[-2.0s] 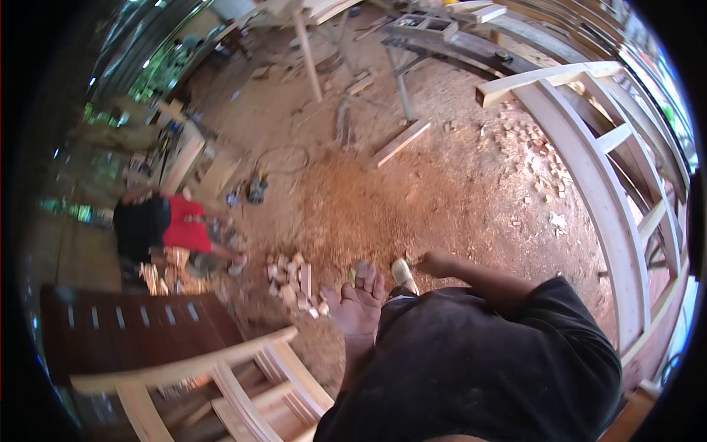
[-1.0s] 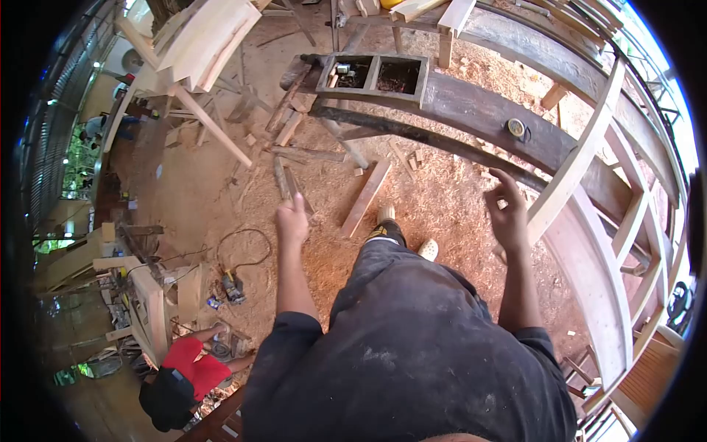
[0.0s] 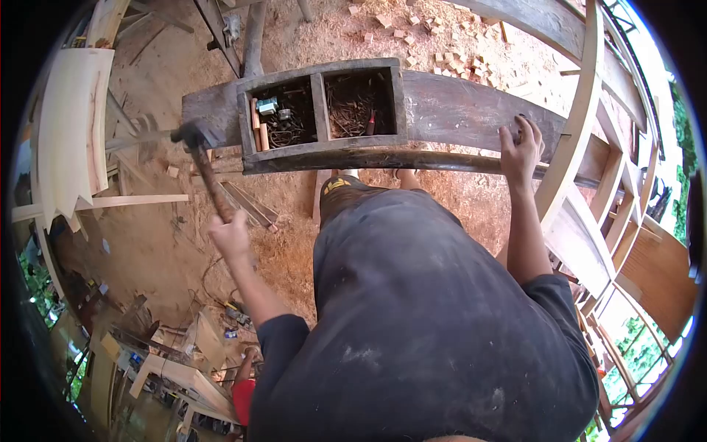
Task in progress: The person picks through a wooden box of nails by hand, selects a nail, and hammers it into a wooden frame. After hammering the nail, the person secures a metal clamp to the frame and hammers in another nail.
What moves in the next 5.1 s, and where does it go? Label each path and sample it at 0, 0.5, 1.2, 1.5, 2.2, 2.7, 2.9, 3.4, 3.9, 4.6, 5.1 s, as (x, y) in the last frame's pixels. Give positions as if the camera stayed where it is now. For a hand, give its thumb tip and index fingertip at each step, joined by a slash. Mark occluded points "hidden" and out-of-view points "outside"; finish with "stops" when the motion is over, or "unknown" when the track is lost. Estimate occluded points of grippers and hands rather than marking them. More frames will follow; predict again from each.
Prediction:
claw hammer with wooden handle: (209, 177) (488, 126) (464, 124) stops
left hand: (241, 209)/(236, 215) (395, 158)/(375, 155) (351, 102)/(349, 91) (351, 89)/(347, 89) (339, 93)/(336, 93) (342, 109)/(340, 106) (337, 106)/(340, 99) (333, 114)/(334, 112) (332, 117)/(336, 114) (334, 113)/(337, 116) (342, 111)/(346, 111)
right hand: (504, 126)/(516, 115) (480, 92)/(476, 96) (462, 97)/(466, 92) stops

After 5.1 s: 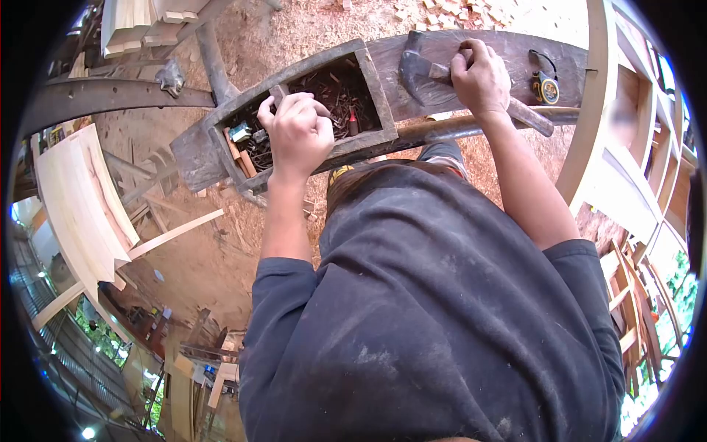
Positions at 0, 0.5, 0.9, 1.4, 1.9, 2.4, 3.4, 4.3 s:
left hand: (318, 113)/(323, 111) (320, 83)/(319, 84) (320, 103)/(325, 101) (312, 100)/(313, 90) (302, 110)/(299, 108) (294, 113)/(294, 107) (325, 90)/(316, 90) (288, 110)/(284, 103)

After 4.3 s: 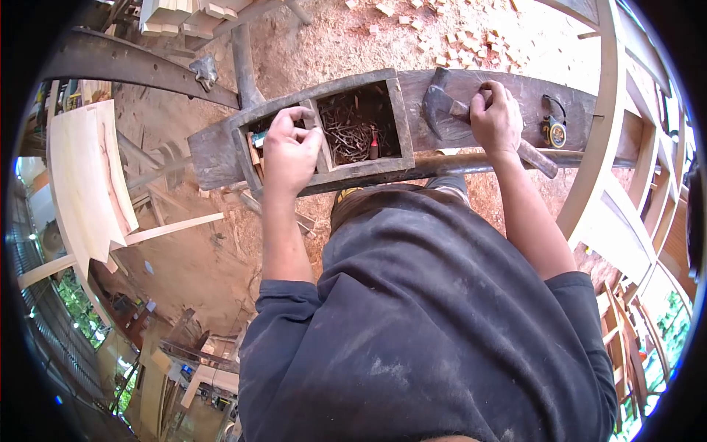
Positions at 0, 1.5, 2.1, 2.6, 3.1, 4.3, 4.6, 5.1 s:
claw hammer with wooden handle: (482, 118) (483, 122) (483, 121) (482, 121) (497, 132) (483, 119) stops
left hand: (316, 125)/(313, 118) (339, 133)/(337, 131) (360, 139)/(359, 135) (338, 126)/(335, 119) (375, 146)/(374, 125) (323, 125)/(323, 119) (319, 122)/(316, 111) (367, 131)/(361, 127)

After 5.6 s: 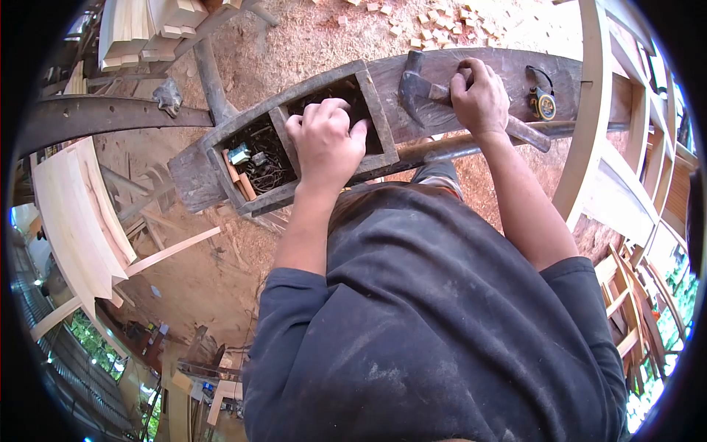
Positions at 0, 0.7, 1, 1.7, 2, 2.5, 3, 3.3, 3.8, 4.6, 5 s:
claw hammer with wooden handle: (465, 101) (465, 101) (464, 101) (465, 99) (476, 92) (482, 94) stops
left hand: (358, 122)/(345, 118) (330, 130)/(328, 131) (330, 121)/(315, 124) (301, 103)/(295, 103) (209, 160)/(208, 160) (215, 164)/(229, 175) (217, 166)/(224, 169) (219, 165)/(227, 170) stops

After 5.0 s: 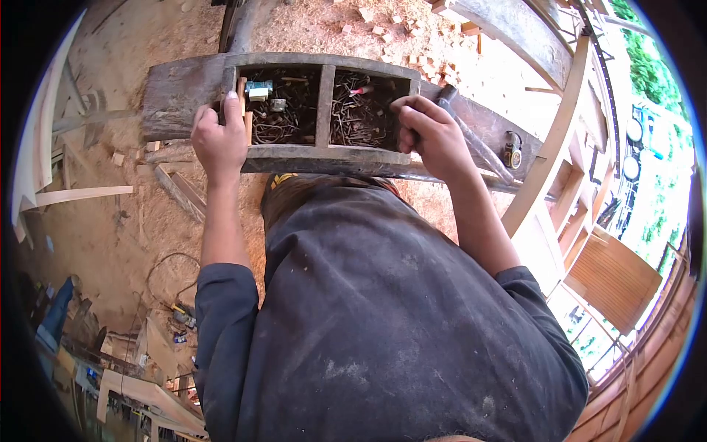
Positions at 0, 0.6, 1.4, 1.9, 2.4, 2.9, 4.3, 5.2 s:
thin metal nail: hidden hidden hidden hidden (421, 134) (398, 121) hidden (398, 127)
right hand: (403, 109)/(391, 108) (363, 110)/(369, 104) (361, 112)/(369, 107) (383, 118)/(386, 124) (427, 131)/(420, 138) (408, 121)/(400, 129) (389, 145)/(379, 132) (405, 123)/(398, 95)

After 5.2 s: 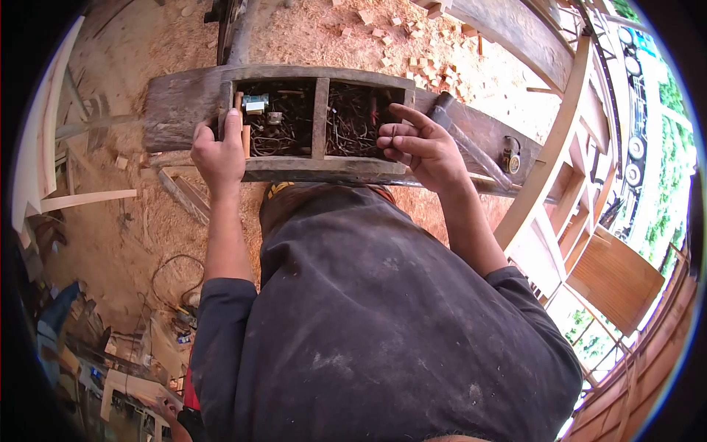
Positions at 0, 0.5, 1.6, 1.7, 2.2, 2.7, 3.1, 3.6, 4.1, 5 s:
thin metal nail: (392, 138) (395, 144) (380, 135) (385, 139) (410, 140) hidden hidden hidden hidden hidden
right hand: (398, 135)/(392, 105) (402, 139)/(391, 103) (383, 130)/(372, 139) (389, 133)/(378, 141) (416, 134)/(408, 135) (381, 140)/(376, 134) (364, 143)/(359, 140) (359, 146)/(359, 142) (392, 117)/(386, 123) (400, 109)/(393, 118)

